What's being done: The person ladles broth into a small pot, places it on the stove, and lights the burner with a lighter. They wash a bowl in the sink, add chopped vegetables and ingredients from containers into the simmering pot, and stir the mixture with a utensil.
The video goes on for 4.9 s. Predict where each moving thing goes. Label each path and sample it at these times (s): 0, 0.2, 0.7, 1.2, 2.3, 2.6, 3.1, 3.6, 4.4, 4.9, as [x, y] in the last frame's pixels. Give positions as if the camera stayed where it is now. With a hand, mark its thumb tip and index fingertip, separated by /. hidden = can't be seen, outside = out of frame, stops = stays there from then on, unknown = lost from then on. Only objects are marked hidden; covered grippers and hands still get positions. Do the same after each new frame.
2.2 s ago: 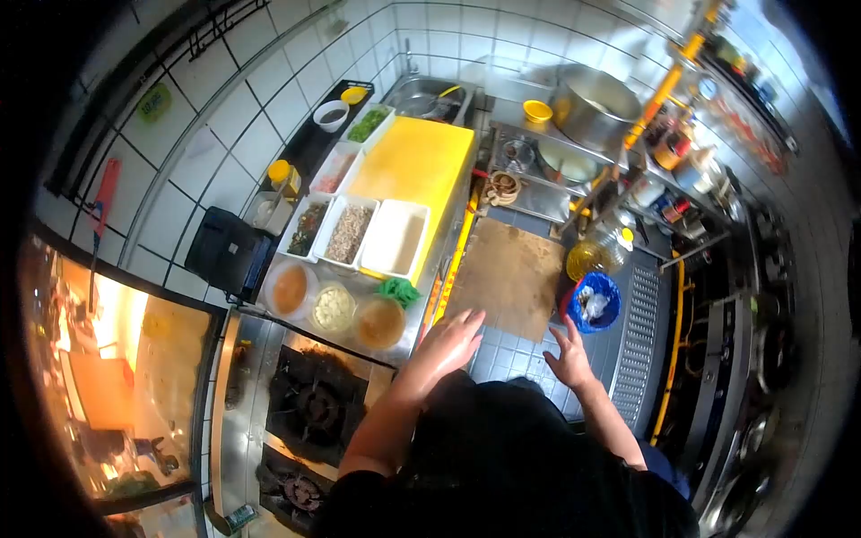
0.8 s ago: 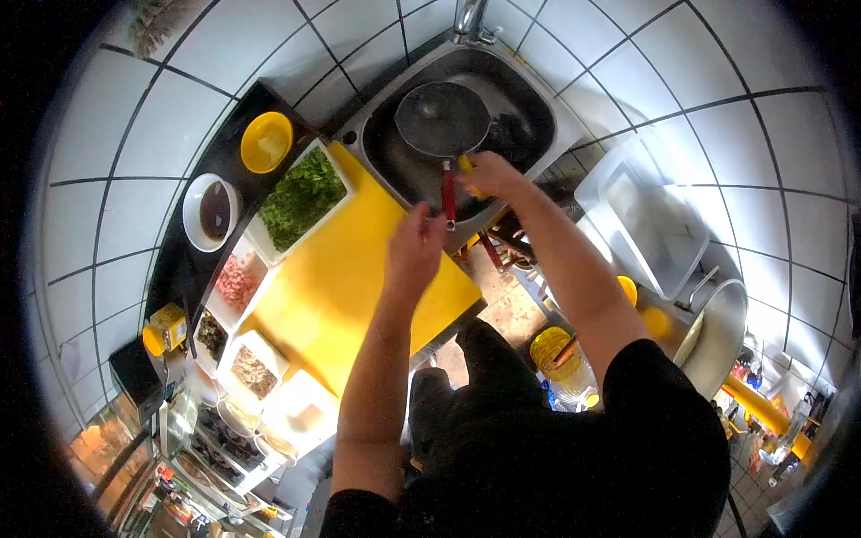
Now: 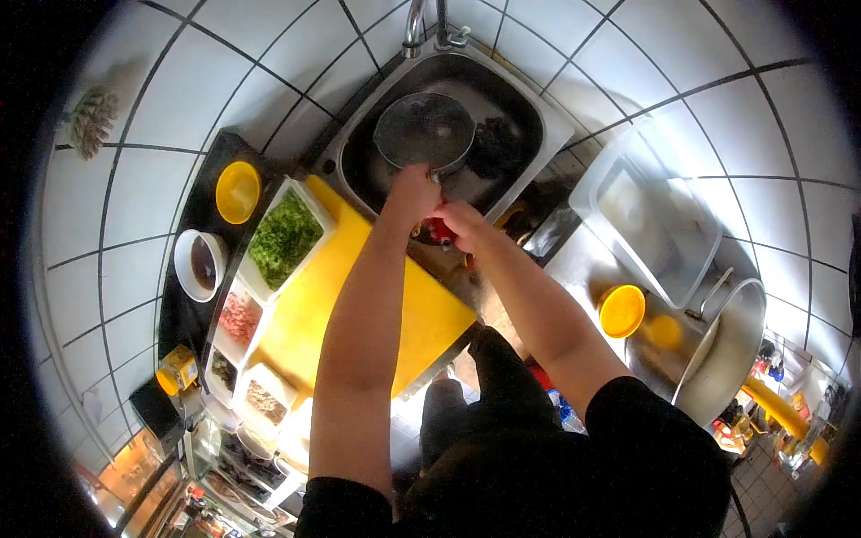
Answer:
metal saucepan with red handle: [424, 133] [430, 133] [450, 138] [388, 178] [554, 422] [573, 407] [579, 394] [581, 383] stops
ladle with yellow handle: [418, 223] [414, 241] [403, 286] hidden [601, 463] stops
long metal ladle with wooden handle: hidden hidden hidden hidden [611, 376] [621, 406] [610, 447] [603, 458] [597, 450] [611, 451]
left hand: [430, 184]/[428, 178] [417, 219]/[410, 215] [413, 242]/[413, 234] [421, 336]/[429, 329] [589, 361]/[580, 352] [597, 381]/[594, 380] [571, 422]/[568, 413] [544, 439]/[547, 427] [517, 440]/[528, 431] [561, 431]/[563, 419]
right hand: [424, 211]/[424, 211] [444, 198]/[447, 204] [471, 223]/[480, 209] [441, 309]/[454, 276] [529, 469]/[530, 460] [545, 456]/[547, 449] [549, 442]/[550, 438] [551, 432]/[550, 426] stops

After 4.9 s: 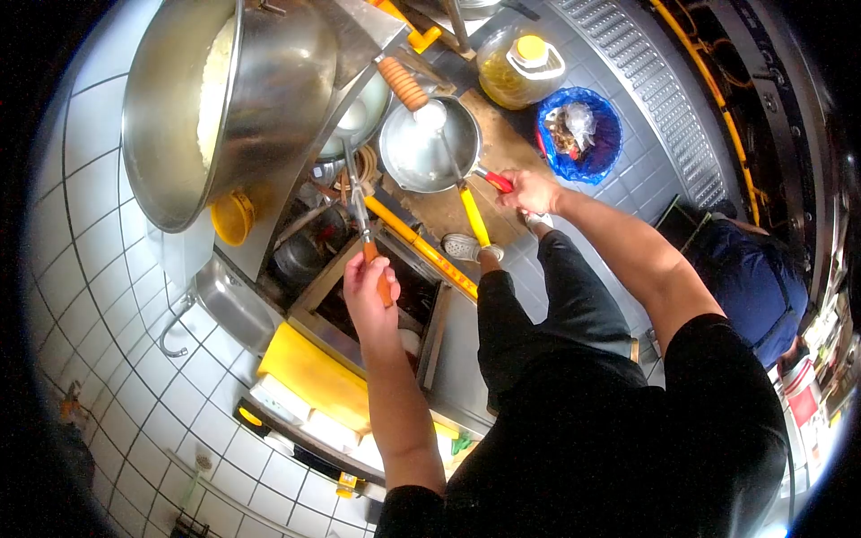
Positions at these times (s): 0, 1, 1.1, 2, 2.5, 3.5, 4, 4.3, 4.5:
metal saucepan with red handle: [430, 144] [494, 189] [503, 200] [195, 113] [241, 78] hidden [120, 61] [168, 11] outside
ladle with yellow handle: [459, 179] [459, 179] [459, 179] [120, 315] [165, 123] [85, 320] [152, 134] [171, 124] [149, 135]
long metal ladle with wooden handle: [361, 208] [300, 224] [300, 224] hidden hidden hidden hidden hidden hidden
left hand: [379, 260]/[368, 251] [424, 285]/[414, 267] [505, 326]/[472, 294] [165, 432]/[133, 430] [147, 135]/[148, 128] [128, 392]/[103, 391] [137, 146]/[140, 136] [133, 156]/[147, 143] [113, 191]/[128, 173]
right hand: [502, 202]/[497, 192] [565, 297]/[562, 279] [574, 332]/[574, 315] [428, 453]/[451, 431] [375, 462]/[400, 438] [139, 327]/[159, 291] [216, 380]/[234, 325] [280, 399]/[305, 337] [312, 388]/[333, 310]

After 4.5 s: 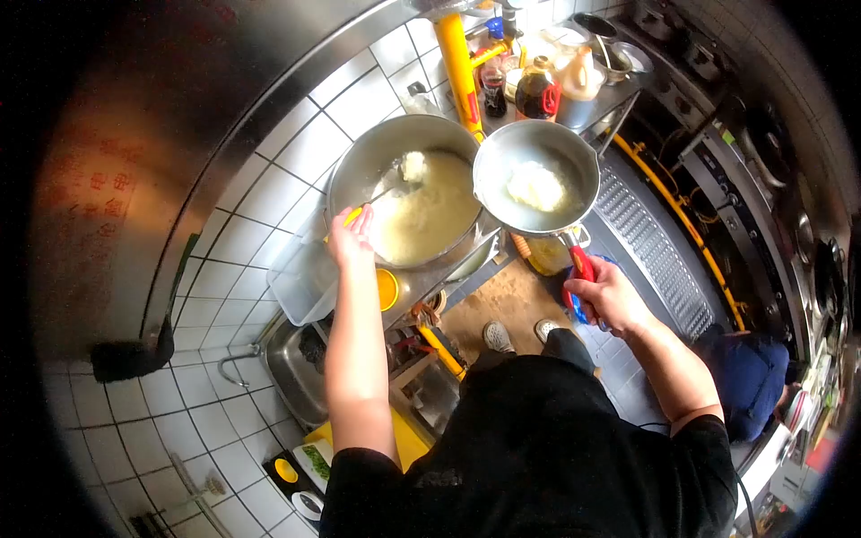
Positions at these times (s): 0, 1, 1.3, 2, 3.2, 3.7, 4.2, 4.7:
metal saucepan with red handle: [535, 176] [440, 537] outside outside stops
ladle with yellow handle: [377, 198] outside outside outside stops
left hand: [342, 210]/[350, 209] outside outside outside [630, 508]/[628, 515] [585, 522]/[587, 526] [562, 536]/[563, 533] [564, 536]/[564, 531]
right hand: [569, 284]/[567, 275] [526, 525]/[519, 522] outside outside unknown

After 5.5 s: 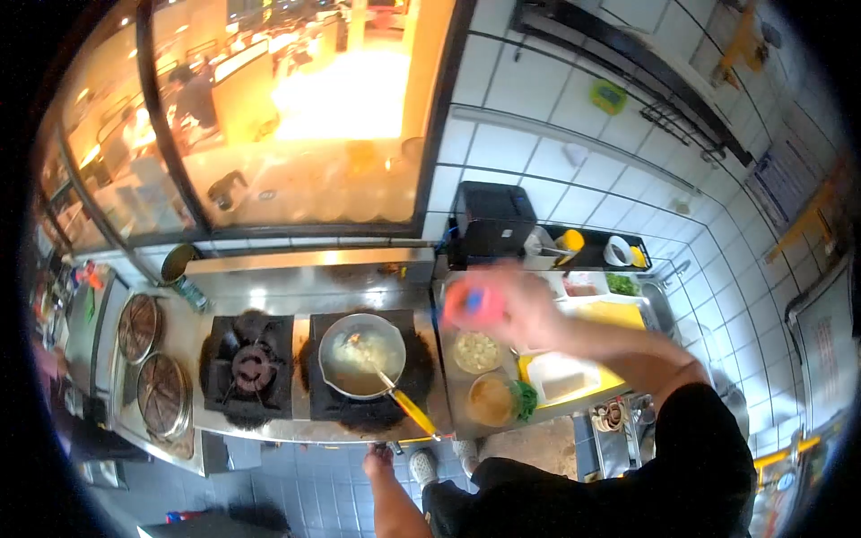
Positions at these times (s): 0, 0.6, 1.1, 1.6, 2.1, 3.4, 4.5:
long red gas lighter: [467, 304] [509, 67] [512, 76] stops
right hand: [462, 335]/[455, 311] [517, 77]/[525, 60] [547, 201]/[546, 177] [618, 447]/[622, 446] [622, 445]/[626, 445] [623, 453]/[623, 454] [591, 492]/[587, 491]

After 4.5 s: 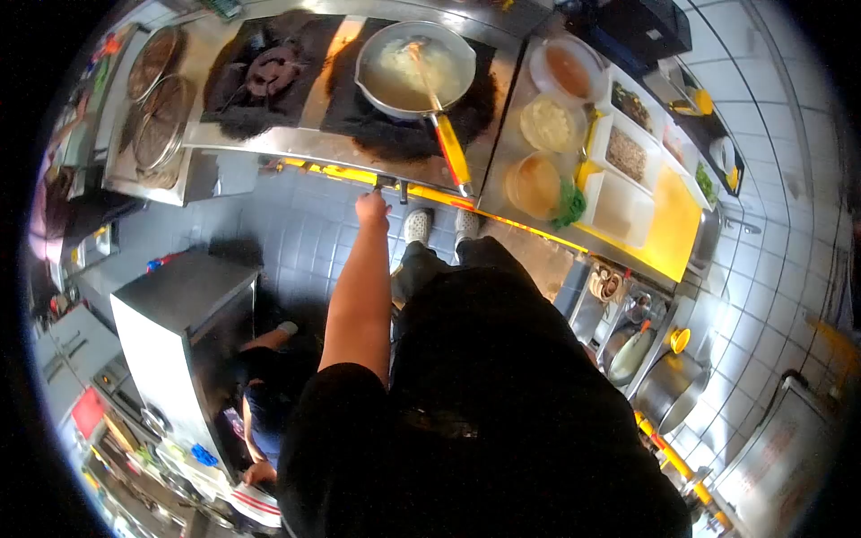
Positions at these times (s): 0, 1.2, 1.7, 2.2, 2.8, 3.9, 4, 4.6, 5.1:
round clay bowl with brown interior: [607, 282] [607, 282] [607, 282] [604, 287] [600, 319] [687, 251] [687, 253] [687, 253] [680, 250]
wooden spoon: hidden hidden hidden hidden [595, 314] [651, 217] [656, 215] [660, 201] [657, 221]
pair of wooden spoons: hidden hidden hidden hidden [589, 327] hidden hidden [684, 260] [616, 320]
left hand: [377, 192]/[373, 189] [458, 265]/[457, 229] [464, 298]/[460, 279] [479, 308]/[475, 301] [566, 315]/[564, 304] [681, 259]/[679, 248] [682, 258]/[680, 248] [681, 255]/[681, 242] [662, 272]/[666, 255]
right hand: [564, 350]/[561, 345] [559, 364]/[557, 361] [578, 309]/[575, 309] [605, 297]/[602, 297] [596, 337]/[594, 332] [680, 263]/[669, 264] [683, 261]/[674, 265] [674, 283]/[664, 286] [610, 317]/[604, 318]

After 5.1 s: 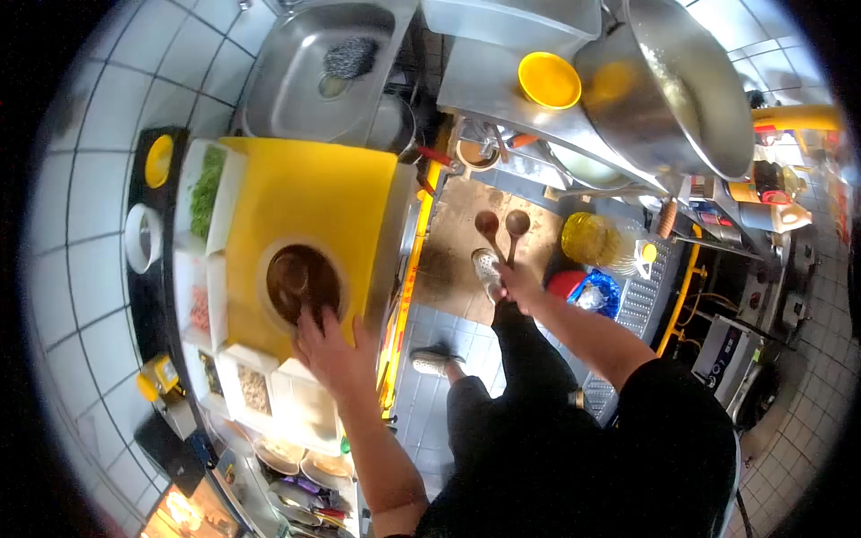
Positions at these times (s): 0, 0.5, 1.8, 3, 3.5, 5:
wooden spoon: [296, 282] [300, 271] [320, 299] [327, 299] [322, 293] [301, 289]
pair of wooden spoons: [503, 233] [469, 165] hidden hidden hidden hidden
round sink drain strainer: [332, 85] [332, 85] [334, 85] [299, 100] [296, 100] [318, 107]
right hand: [493, 262]/[494, 272] [467, 179]/[470, 183] [336, 76]/[341, 71] [306, 112]/[290, 90] [300, 116]/[292, 82] [313, 115]/[337, 103]

